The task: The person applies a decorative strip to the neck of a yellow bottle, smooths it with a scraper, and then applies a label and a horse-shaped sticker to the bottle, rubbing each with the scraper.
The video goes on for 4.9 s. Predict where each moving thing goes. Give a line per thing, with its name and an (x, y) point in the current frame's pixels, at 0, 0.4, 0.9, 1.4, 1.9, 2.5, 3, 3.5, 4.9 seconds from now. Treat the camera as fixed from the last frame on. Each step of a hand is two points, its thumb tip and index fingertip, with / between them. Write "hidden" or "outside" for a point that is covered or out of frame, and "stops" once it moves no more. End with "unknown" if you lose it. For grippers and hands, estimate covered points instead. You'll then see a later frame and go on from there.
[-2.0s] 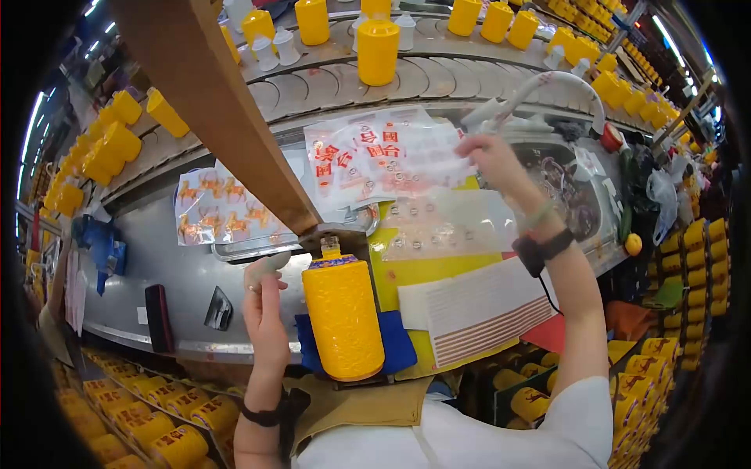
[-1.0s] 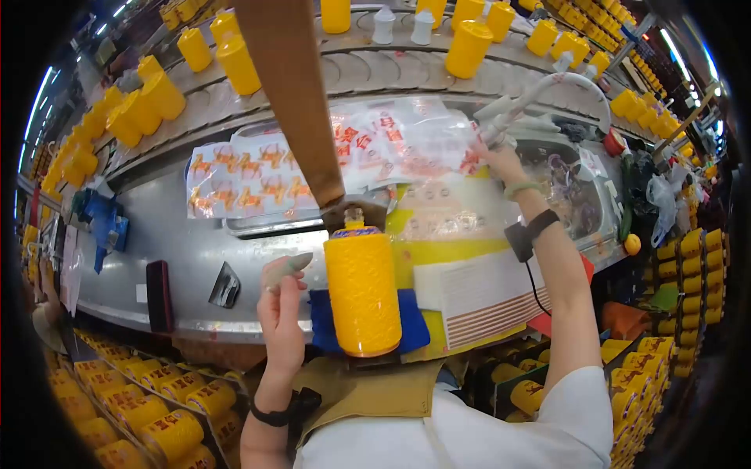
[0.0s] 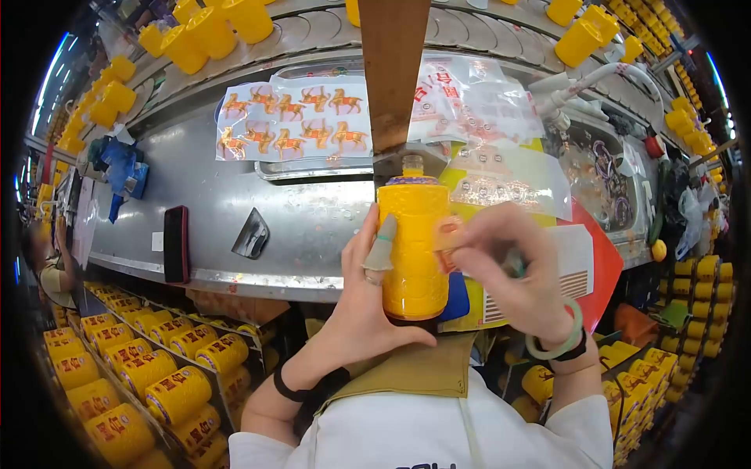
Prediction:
red Chinese character decal: (447, 243) (421, 234) (424, 240) (425, 242) stops
green and black scraper: (514, 265) (472, 252) (496, 239) (479, 266) (485, 259) (492, 248) (461, 191) (477, 223) (474, 219)
left hand: (436, 328)/(401, 223) (422, 266)/(383, 192) (410, 255)/(383, 197) (413, 262)/(383, 202) (414, 261)/(383, 200) (411, 258)/(382, 200) (420, 267)/(391, 197) (423, 266)/(392, 206) (421, 268)/(380, 188)
right hand: (456, 255)/(457, 238) (431, 241)/(432, 223) (459, 226)/(457, 210) (438, 260)/(447, 251) (441, 256)/(448, 248) (488, 198)/(475, 201) (412, 197)/(428, 177) (482, 176)/(454, 186) (431, 215)/(440, 185)

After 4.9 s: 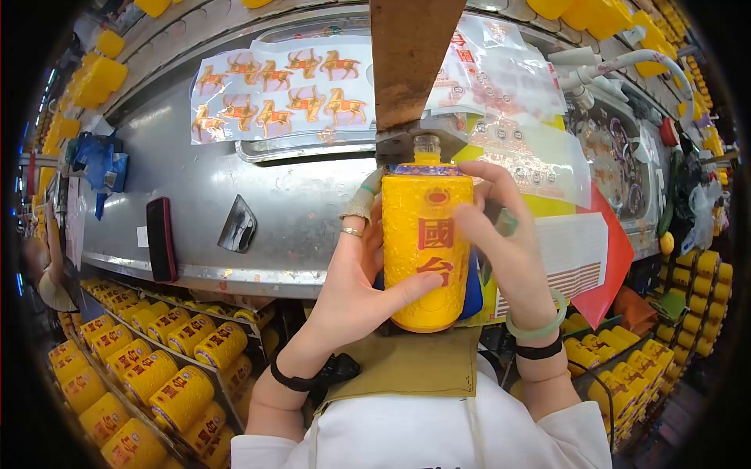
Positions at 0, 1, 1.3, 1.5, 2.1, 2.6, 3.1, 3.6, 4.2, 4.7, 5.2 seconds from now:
green and black scraper: (502, 220) (500, 238) (500, 237) (499, 237) (500, 237) (499, 237) (500, 193) (512, 137) (495, 143) (495, 215) (498, 227)
left hand: (437, 280)/(386, 176) (419, 229)/(384, 163) (419, 231)/(386, 162) (419, 232)/(385, 162) (420, 234)/(387, 166) (424, 231)/(385, 163) (433, 240)/(386, 162) (435, 242)/(388, 162) (424, 231)/(387, 162) (418, 217)/(386, 156) (415, 247)/(379, 174)
right hand: (451, 214)/(461, 173) (449, 233)/(469, 177) (446, 235)/(468, 176) (445, 236)/(468, 176) (445, 234)/(467, 176) (446, 233)/(466, 177) (440, 197)/(454, 171) (524, 144)/(516, 95) (501, 142)/(481, 103) (441, 227)/(460, 163) (449, 237)/(468, 173)

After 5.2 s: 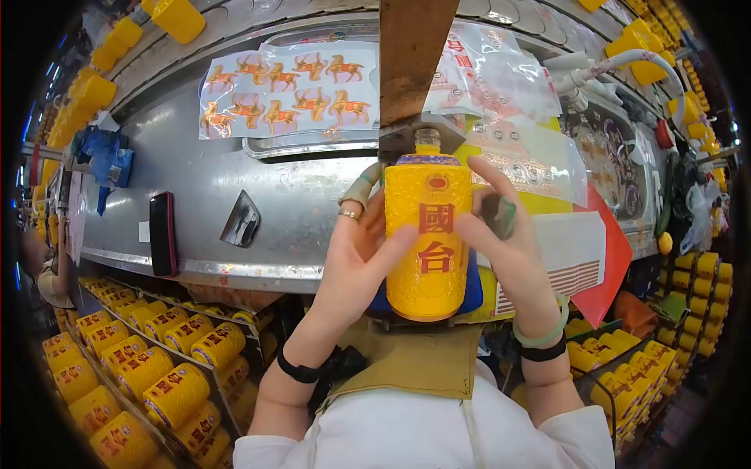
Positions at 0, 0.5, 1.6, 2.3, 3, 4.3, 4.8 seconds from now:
green and black scraper: (496, 215) (494, 238) (515, 222) (487, 226) (488, 238) (462, 222) (503, 151)
left hand: (417, 232)/(382, 166) (425, 254)/(388, 177) (417, 250)/(389, 181) (416, 249)/(389, 187) (413, 247)/(384, 187) (390, 224)/(387, 180) (436, 230)/(395, 159)
right hand: (449, 223)/(467, 165) (440, 254)/(468, 184) (506, 229)/(526, 195) (455, 237)/(471, 203) (457, 261)/(464, 217) (484, 220)/(468, 197) (523, 144)/(512, 108)

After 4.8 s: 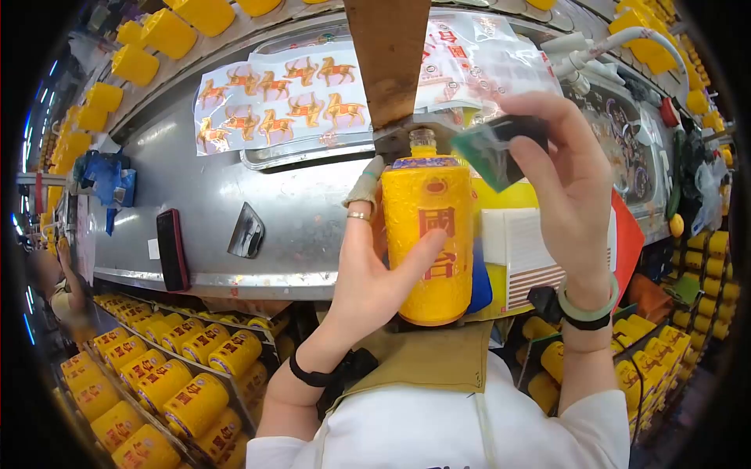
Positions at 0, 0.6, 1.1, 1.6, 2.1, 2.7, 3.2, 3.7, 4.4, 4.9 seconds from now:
red Chinese character decal: (438, 237) (437, 238) (436, 238) (436, 239) (432, 238) (433, 252) (433, 252) (440, 240) stops
green and black scraper: (499, 150) (497, 208) (501, 210) (493, 178) (484, 153) (394, 346) (444, 213) (460, 329) (525, 186) (516, 197)
left hand: (435, 235)/(390, 164) (420, 209)/(391, 157) (414, 235)/(392, 160) (422, 182)/(407, 139) (383, 184)/(375, 137) (299, 216)/(327, 175) (316, 247)/(348, 196) (421, 370)/(382, 238) (462, 337)/(433, 246) (466, 312)/(430, 262)
right hand: (520, 140)/(505, 103) (444, 218)/(459, 165) (451, 215)/(459, 166) (439, 183)/(452, 159) (482, 144)/(477, 103) (440, 347)/(411, 334) (460, 271)/(441, 265) (481, 346)/(470, 361) (523, 194)/(541, 178) (515, 206)/(533, 182)

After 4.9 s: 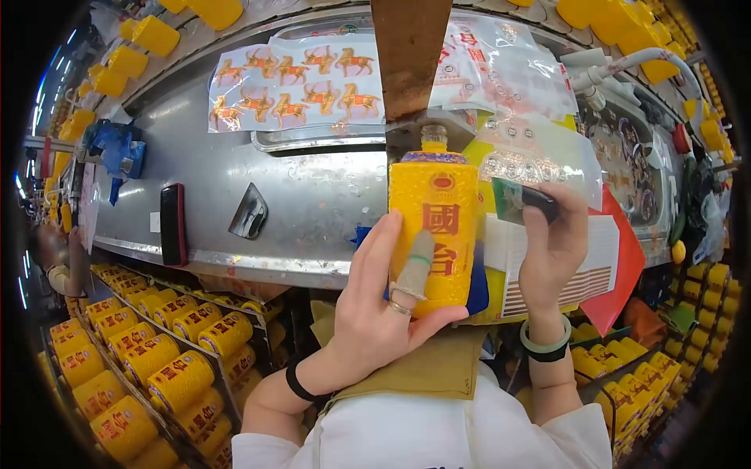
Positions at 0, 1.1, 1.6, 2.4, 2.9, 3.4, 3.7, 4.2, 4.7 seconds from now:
green and black scraper: (522, 202) (400, 293) (482, 198) (560, 171) (576, 188) (591, 204) (594, 198) (601, 186) (609, 173)
small round emblem decal: hidden hidden hidden hidden hidden (576, 182) (593, 183) (603, 156) (569, 188)
left hand: (461, 313)/(430, 258) (331, 282)/(370, 221) (339, 270)/(375, 208) (363, 265)/(385, 206) (362, 249)/(384, 194) (363, 243)/(381, 188) (364, 248)/(379, 190) (366, 258)/(381, 197) (363, 266)/(383, 205)
right hand: (521, 211)/(541, 189) (425, 297)/(404, 272) (494, 194)/(490, 179) (563, 173)/(548, 146) (561, 171)/(552, 143) (589, 200)/(580, 181) (602, 207)/(594, 183) (595, 164)/(593, 166) (596, 163)/(601, 160)

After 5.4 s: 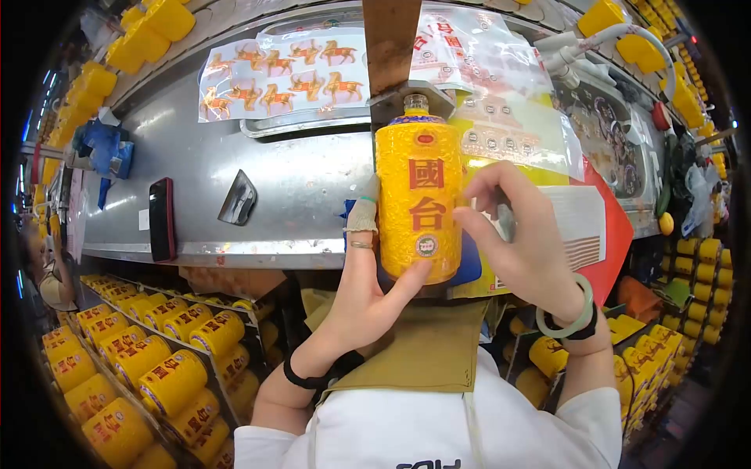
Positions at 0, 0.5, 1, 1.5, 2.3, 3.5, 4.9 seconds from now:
green and black scraper: (501, 222) (488, 236) (489, 234) (491, 233) (490, 234) (489, 233) (479, 274)
left hand: (418, 266)/(381, 182) (408, 262)/(375, 188) (431, 275)/(379, 191) (434, 279)/(376, 191) (433, 274)/(378, 191) (424, 273)/(377, 188) (437, 275)/(389, 184)
right hand: (456, 221)/(473, 202) (432, 246)/(460, 225) (436, 239)/(459, 222) (441, 234)/(461, 224) (437, 238)/(461, 222) (440, 240)/(459, 220) (486, 263)/(490, 238)

